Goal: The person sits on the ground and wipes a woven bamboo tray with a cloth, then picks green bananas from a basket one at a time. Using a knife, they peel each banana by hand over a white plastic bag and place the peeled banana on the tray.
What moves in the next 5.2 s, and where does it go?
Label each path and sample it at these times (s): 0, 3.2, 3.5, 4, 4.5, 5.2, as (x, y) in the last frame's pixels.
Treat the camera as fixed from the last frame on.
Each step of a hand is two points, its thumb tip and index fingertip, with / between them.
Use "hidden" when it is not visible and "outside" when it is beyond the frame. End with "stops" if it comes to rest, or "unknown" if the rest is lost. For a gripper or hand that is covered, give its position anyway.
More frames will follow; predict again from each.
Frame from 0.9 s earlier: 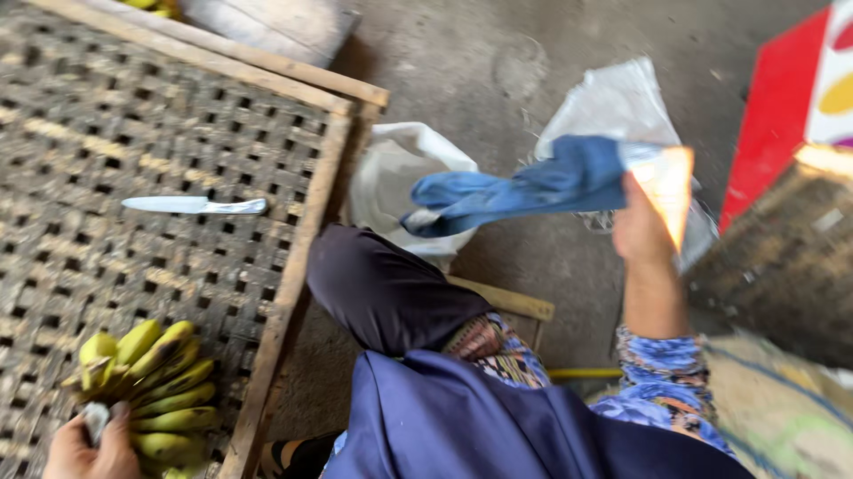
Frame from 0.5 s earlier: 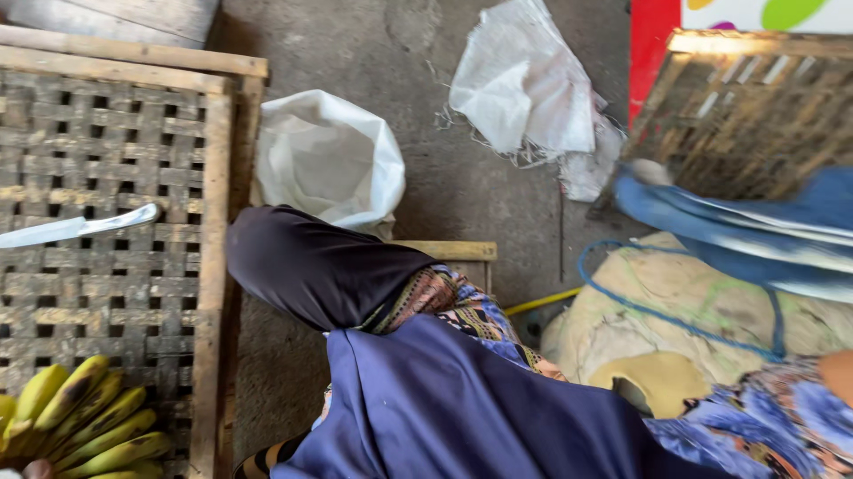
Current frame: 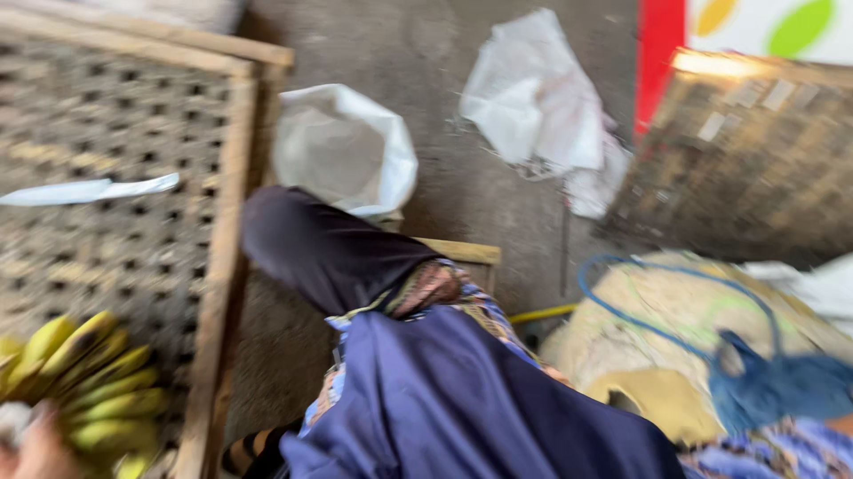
kitchen knife: (91, 190) hidden (358, 90) (390, 123) (335, 148) (275, 149)
bunch of green bananas: (83, 392) outside outside outside outside outside
woven bamboo tray: (107, 253) (107, 253) (107, 253) (107, 253) (107, 253) outside
left hand: (48, 404)/(29, 424) outside outside outside outside outside
right hand: (446, 188)/(445, 151) (332, 113)/(326, 83) (358, 103)/(359, 81) (388, 135)/(392, 121) (325, 158)/(317, 144) (260, 160)/(275, 118)

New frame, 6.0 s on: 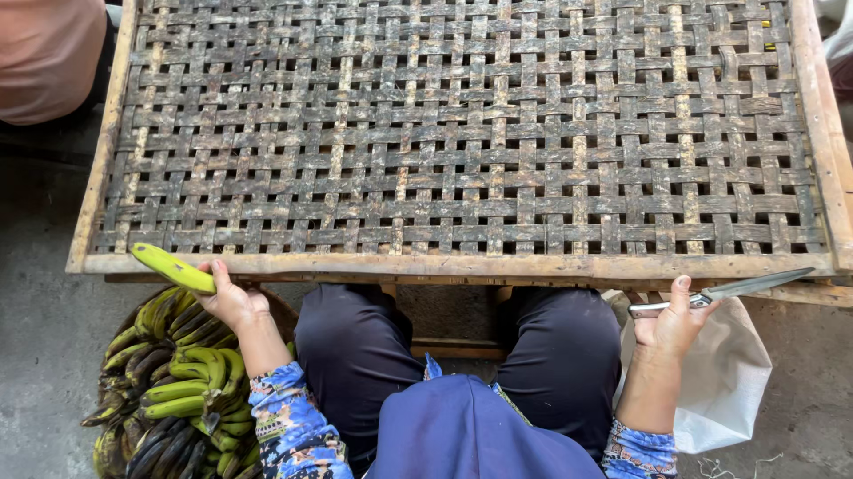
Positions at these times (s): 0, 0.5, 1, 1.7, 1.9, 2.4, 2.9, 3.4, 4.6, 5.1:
kitchen knife: (717, 293) (701, 272) (703, 270) (704, 270) (730, 295) (713, 296) (696, 264) (746, 326) hidden hidden
woven bamboo tray: (460, 120) (428, 119) (456, 126) (456, 108) (444, 112) stops
single banana: (173, 269) (159, 265) (181, 244) (205, 269) (174, 291) (286, 188) (392, 191) (432, 196) (201, 303) (227, 436)
left hand: (212, 259)/(198, 264) (204, 256)/(189, 260) (213, 234)/(199, 238) (241, 265)/(218, 267) (221, 284)/(194, 288) (284, 238)/(314, 210) (381, 210)/(395, 188) (416, 202)/(428, 178) (211, 294)/(211, 293) (222, 413)/(224, 423)
right hand: (680, 279)/(725, 278) (670, 258)/(716, 263) (672, 258)/(728, 255) (669, 259)/(721, 253) (696, 279)/(755, 289) (675, 282)/(696, 280) (657, 252)/(674, 249) (707, 325)/(721, 323) unknown

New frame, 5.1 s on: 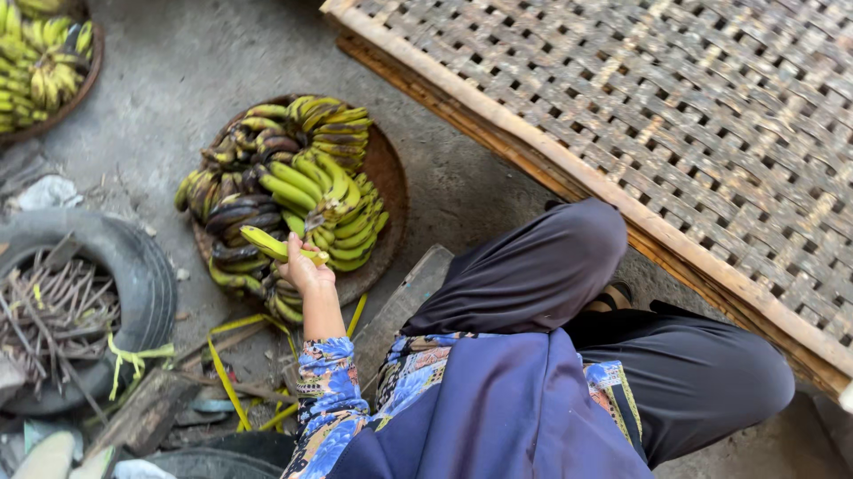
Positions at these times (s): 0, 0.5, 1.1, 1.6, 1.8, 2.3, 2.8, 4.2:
kitchen knife: hidden hidden (458, 127) (455, 248) (454, 277) hidden hidden hidden
white plastic sack with green print: hidden hidden (328, 146) (394, 186) (406, 200) (458, 205) (426, 199) (430, 202)
single banana: (280, 247) (234, 265) (275, 313) hidden hidden hidden (349, 252) (402, 235)
left hand: (290, 227)/(284, 236) (247, 250)/(241, 252) (278, 291)/(281, 288) (383, 217)/(383, 209) (399, 223)/(397, 219) (392, 196)/(387, 194) (364, 234)/(352, 237) (405, 242)/(396, 221)

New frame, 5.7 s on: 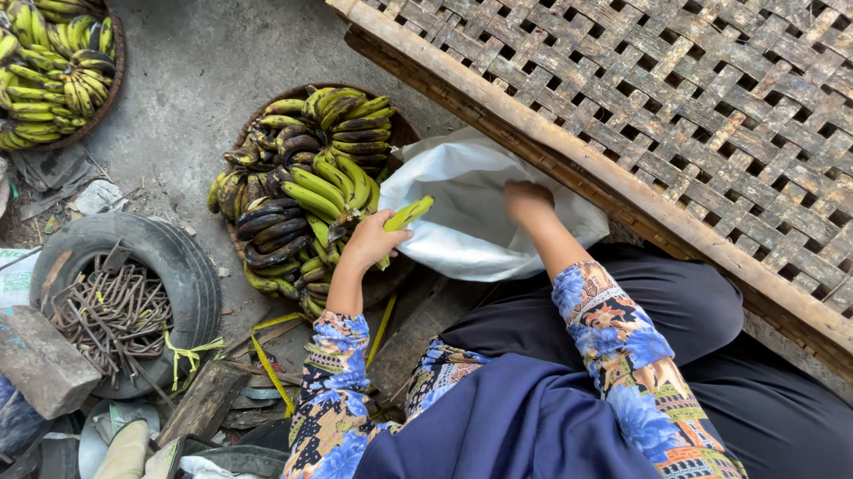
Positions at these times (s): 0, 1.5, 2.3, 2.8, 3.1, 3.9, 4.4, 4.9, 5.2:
kitchen knife: hidden (462, 216) (474, 194) (480, 183) (480, 188) (482, 164) (477, 167) (490, 154) (483, 163)
single banana: (404, 217) (462, 204) (442, 209) (365, 211) (396, 207) (455, 202) (465, 202) (431, 208) (434, 199)
left hand: (410, 236)/(403, 225) (464, 210)/(459, 181) (452, 208)/(439, 193) (362, 220)/(324, 207) (375, 203)/(369, 182) (441, 178)/(455, 162) (453, 201)/(447, 175) (428, 201)/(426, 185) (441, 203)/(426, 178)
right hand: (514, 200)/(512, 192) (479, 233)/(475, 184) (464, 208)/(453, 195) (489, 192)/(492, 189) (481, 191)/(493, 194) (471, 186)/(476, 188) (471, 189)/(477, 187) (492, 177)/(501, 179) (488, 185)/(505, 185)

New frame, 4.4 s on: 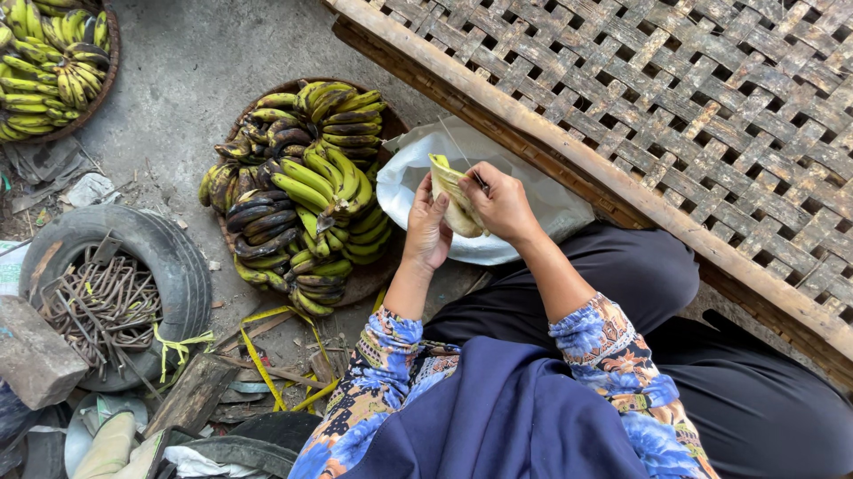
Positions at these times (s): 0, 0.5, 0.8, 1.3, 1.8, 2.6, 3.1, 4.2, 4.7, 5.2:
kitchen knife: (467, 162) (480, 149) (473, 159) (461, 169) (472, 160) (651, 135) (618, 138) (445, 197) (441, 192) (451, 169)
single banana: (453, 196) (421, 202) (424, 193) (434, 184) (400, 173) (591, 67) stops
single banana: hidden hidden hidden hidden hidden hidden (356, 184) (418, 213) (444, 216) (408, 207)
left hand: (443, 196)/(438, 171) (419, 197)/(418, 181) (432, 199)/(418, 174) (445, 196)/(429, 166) (396, 170)/(381, 141) (372, 161)/(359, 147) (342, 169)/(319, 156) (417, 218)/(417, 195) (450, 210)/(430, 177) (418, 203)/(394, 202)
right hand: (461, 183)/(467, 182) (481, 172)/(491, 174) (478, 180)/(495, 181) (458, 201)/(468, 184) (480, 184)/(490, 168) (605, 138)/(619, 129) (575, 145)/(586, 138) (455, 209)/(450, 166) (453, 207)/(453, 174) (465, 184)/(462, 180)

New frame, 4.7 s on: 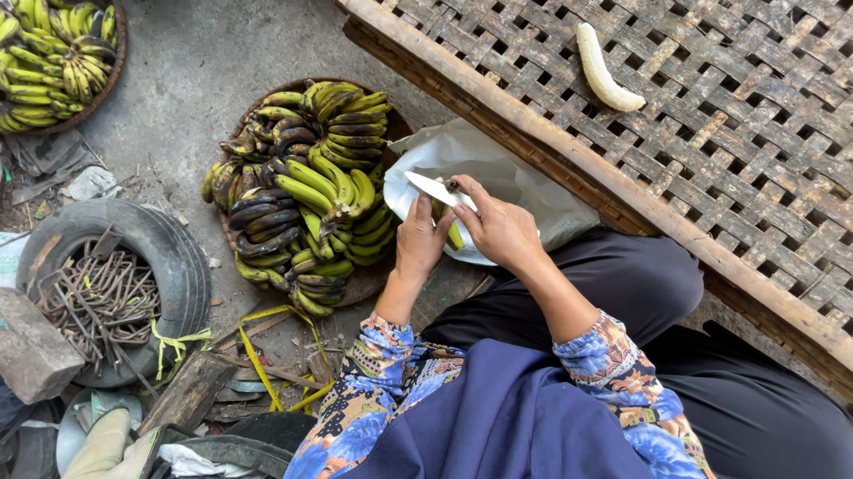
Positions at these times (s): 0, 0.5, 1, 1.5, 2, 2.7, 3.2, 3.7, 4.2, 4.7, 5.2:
kitchen knife: (446, 196) (456, 173) (463, 178) (457, 181) (467, 166) (482, 146) (475, 162) (464, 170) (469, 169) (472, 182) (470, 175)
single banana: (448, 220) (413, 209) (393, 194) (443, 188) (453, 199) (435, 201) (438, 204) (433, 188) (442, 190) (403, 187) (438, 181)
left hand: (455, 214)/(435, 180) (423, 206)/(400, 204) (377, 190)/(366, 169) (429, 183)/(445, 167) (426, 180)/(432, 171) (428, 195)/(420, 169) (437, 196)/(434, 170) (437, 188)/(434, 158) (439, 187)/(430, 154) (394, 179)/(390, 156) (433, 178)/(422, 147)
right hand: (458, 210)/(458, 178) (470, 188)/(466, 184) (469, 184)/(483, 187) (449, 188)/(459, 182) (457, 182)/(466, 183) (469, 175)/(475, 176) (462, 186)/(463, 174) (447, 207)/(452, 204) (451, 203)/(458, 205) (474, 194)/(482, 182) (453, 209)/(456, 210)

